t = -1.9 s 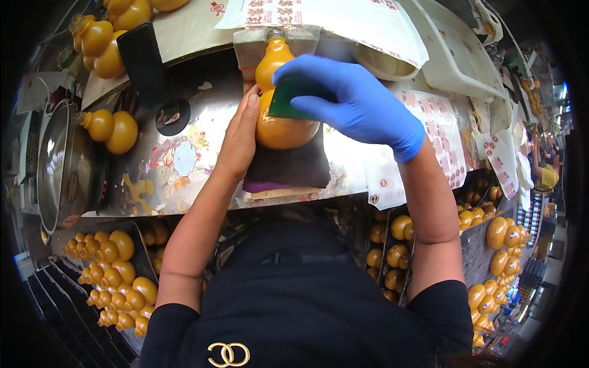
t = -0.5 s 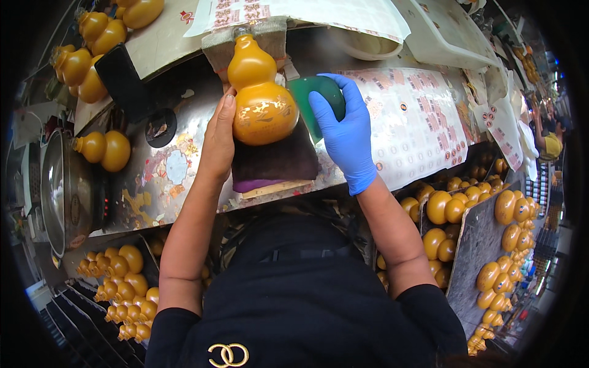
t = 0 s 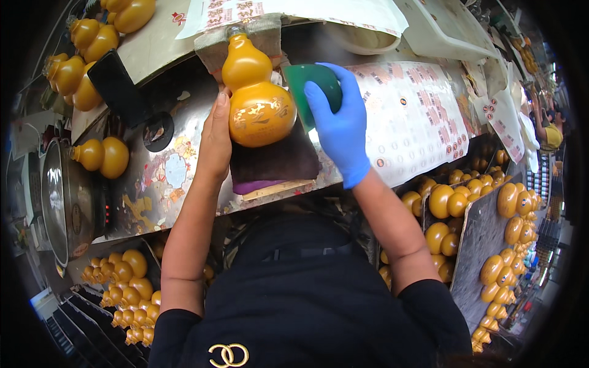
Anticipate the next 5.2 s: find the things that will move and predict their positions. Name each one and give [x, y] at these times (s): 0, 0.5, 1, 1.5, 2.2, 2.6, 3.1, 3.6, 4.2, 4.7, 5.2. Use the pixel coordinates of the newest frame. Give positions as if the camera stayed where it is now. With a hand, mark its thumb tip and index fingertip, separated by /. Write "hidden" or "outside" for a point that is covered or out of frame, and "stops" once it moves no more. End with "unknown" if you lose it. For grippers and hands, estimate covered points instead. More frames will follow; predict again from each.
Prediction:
green plastic squeegee: [308, 88] [320, 109] [305, 119] [248, 146] [234, 67] [325, 169] [435, 168] [435, 169] [313, 55] [313, 98] [310, 105]
yellow gourd bottle with gold lettering: [257, 97] [258, 96] [263, 89] [268, 86] [267, 94] [252, 99] [250, 89] [250, 89] [258, 100] stops
small round logo decal: hidden hidden hidden hidden hidden [466, 166] [450, 150] [447, 138] [367, 97] [240, 63] [245, 68]
left hand: [220, 94]/[240, 85] [217, 87]/[242, 79] [226, 86]/[253, 79] [232, 86]/[260, 86] [224, 91]/[248, 84] [194, 107]/[217, 90] [179, 119]/[200, 100] [192, 92]/[200, 76] [239, 66]/[234, 50] [242, 68]/[238, 56] [240, 65]/[239, 57]
right hand: [308, 89]/[321, 69] [314, 113]/[336, 96] [298, 127]/[307, 105] [263, 155]/[240, 141] [241, 70]/[229, 52] [336, 172]/[328, 162] [447, 151]/[441, 160] [446, 141]/[442, 137] [250, 65]/[255, 57] [254, 64]/[276, 65] [255, 61]/[263, 69]

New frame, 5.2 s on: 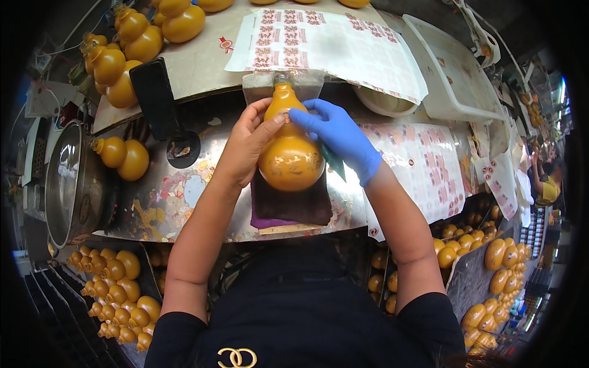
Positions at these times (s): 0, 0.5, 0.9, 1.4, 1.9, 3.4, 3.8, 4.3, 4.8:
green plastic squeegee: [333, 160] [332, 157] [333, 159] [334, 146] [323, 155] [332, 161] [332, 154] [297, 101] [286, 111]
left hand: [281, 114]/[278, 102] [279, 111]/[277, 101] [280, 110]/[279, 101] [275, 109]/[279, 101] [281, 106]/[281, 101] [279, 113]/[281, 103] [272, 112]/[282, 102] [283, 122]/[286, 103] [269, 120]/[285, 99]
right hand: [295, 113]/[296, 118] [294, 108]/[294, 116] [293, 111]/[295, 121] [316, 97]/[303, 114] [292, 108]/[306, 126] [290, 117]/[300, 122] [303, 111]/[301, 119] [301, 99]/[297, 85] [306, 116]/[293, 108]

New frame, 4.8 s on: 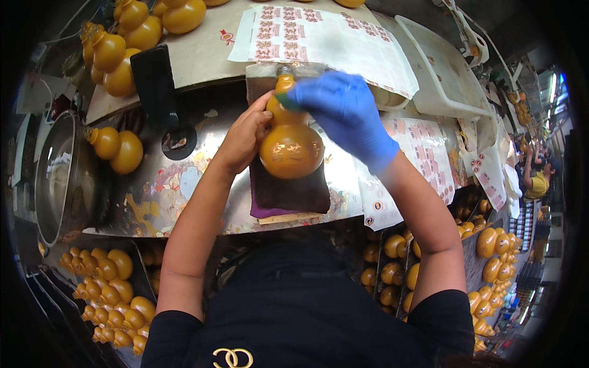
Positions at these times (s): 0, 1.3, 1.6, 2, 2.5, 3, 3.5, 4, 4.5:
green plastic squeegee: [289, 99] [306, 93] [303, 84] [293, 88] [286, 74] [279, 79] [317, 100] [323, 82] [384, 224]
yellow gourd bottle with gold lettering: [290, 135] [289, 136] [289, 135] [291, 136] [292, 134] [290, 135] [290, 136] [277, 139] [352, 185]
left hand: [269, 110]/[283, 91] [285, 103]/[283, 94] [285, 104]/[283, 94] [286, 107]/[283, 96] [285, 108]/[284, 94] [264, 100]/[285, 93] [274, 89]/[290, 95] [276, 91]/[281, 95] [325, 175]/[332, 111]
right hand: [308, 105]/[296, 97] [307, 88]/[312, 75] [304, 86]/[308, 68] [296, 84]/[290, 69] [287, 76]/[283, 58] [282, 82]/[274, 67] [324, 98]/[318, 87] [326, 72]/[316, 71] [407, 178]/[405, 171]

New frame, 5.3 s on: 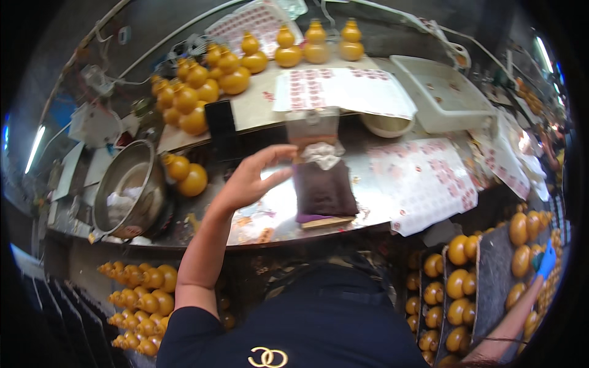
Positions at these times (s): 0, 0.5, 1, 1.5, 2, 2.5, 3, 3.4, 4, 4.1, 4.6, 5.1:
green plastic squeegee: [537, 261] [501, 248] [389, 208] [377, 211] [373, 215] [361, 220] [345, 225] [346, 206] [347, 219] [342, 216] [427, 221] [440, 225]
yellow gourd bottle: [163, 96] [170, 106] [114, 126] [111, 183] [107, 192] [105, 200] [183, 151] [323, 152] [320, 155] [316, 155] [329, 155] [329, 156]
left hand: [290, 172]/[292, 150] [177, 82]/[173, 80] [90, 107]/[88, 107] [109, 183]/[108, 178] [112, 181]/[109, 178] [98, 175]/[89, 176] [140, 114]/[141, 118] [299, 123]/[290, 102] [317, 192]/[303, 151] [309, 190]/[292, 154] [319, 183]/[308, 146] [318, 181]/[307, 145]
right hand: [549, 247]/[553, 241] [519, 191]/[524, 176] [388, 171]/[380, 162] [371, 179]/[364, 174] [365, 183]/[358, 178] [365, 190]/[356, 185] [325, 202]/[321, 178] [325, 176]/[338, 148] [328, 188]/[338, 160] [321, 186]/[331, 157] [440, 196]/[441, 186] [447, 207]/[441, 213]

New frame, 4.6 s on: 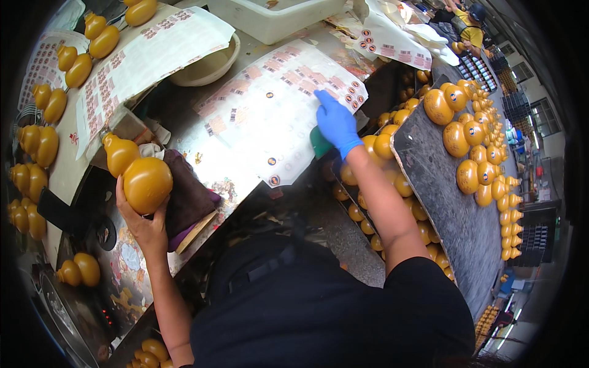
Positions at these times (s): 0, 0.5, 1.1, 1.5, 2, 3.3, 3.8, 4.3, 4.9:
green plastic squeegee: [319, 142] [338, 136] [338, 133] [344, 148] [266, 169] [209, 194] [214, 195] [209, 194] [209, 194]
barcode and text decal: [329, 109] [326, 111] [329, 114] [343, 121] [213, 145] [150, 188] [150, 186] [151, 188] [151, 183]
right hand: [320, 106]/[317, 93] [336, 112]/[333, 121] [336, 108]/[337, 116] [344, 123]/[344, 128] [226, 142]/[229, 140] [149, 182]/[164, 158] [156, 187]/[165, 159] [148, 181]/[166, 159] [158, 171]/[166, 158]

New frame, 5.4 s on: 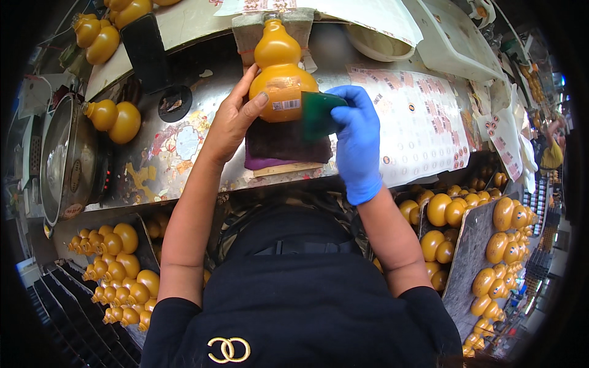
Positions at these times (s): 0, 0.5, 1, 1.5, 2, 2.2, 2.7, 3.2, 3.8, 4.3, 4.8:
green plastic squeegee: [320, 115] [318, 142] [313, 112] [329, 117] [335, 129] [337, 125] [332, 125] [327, 137] [297, 120] [295, 66] [284, 51]
left hand: [270, 99]/[254, 68] [284, 102]/[261, 68] [274, 96]/[257, 67] [272, 93]/[255, 65] [280, 83]/[260, 65] [273, 79]/[261, 67] [276, 71]/[265, 59] [273, 82]/[259, 63] [262, 79]/[260, 65] [282, 109]/[252, 68] [279, 103]/[253, 68]
right hand: [334, 99]/[328, 92] [295, 102]/[306, 87] [310, 119]/[320, 98] [335, 110]/[336, 101] [299, 83]/[298, 83] [306, 76]/[296, 88] [305, 73]/[297, 92] [304, 86]/[298, 88] [298, 146]/[283, 140] [293, 63]/[285, 48] [283, 53]/[277, 37]

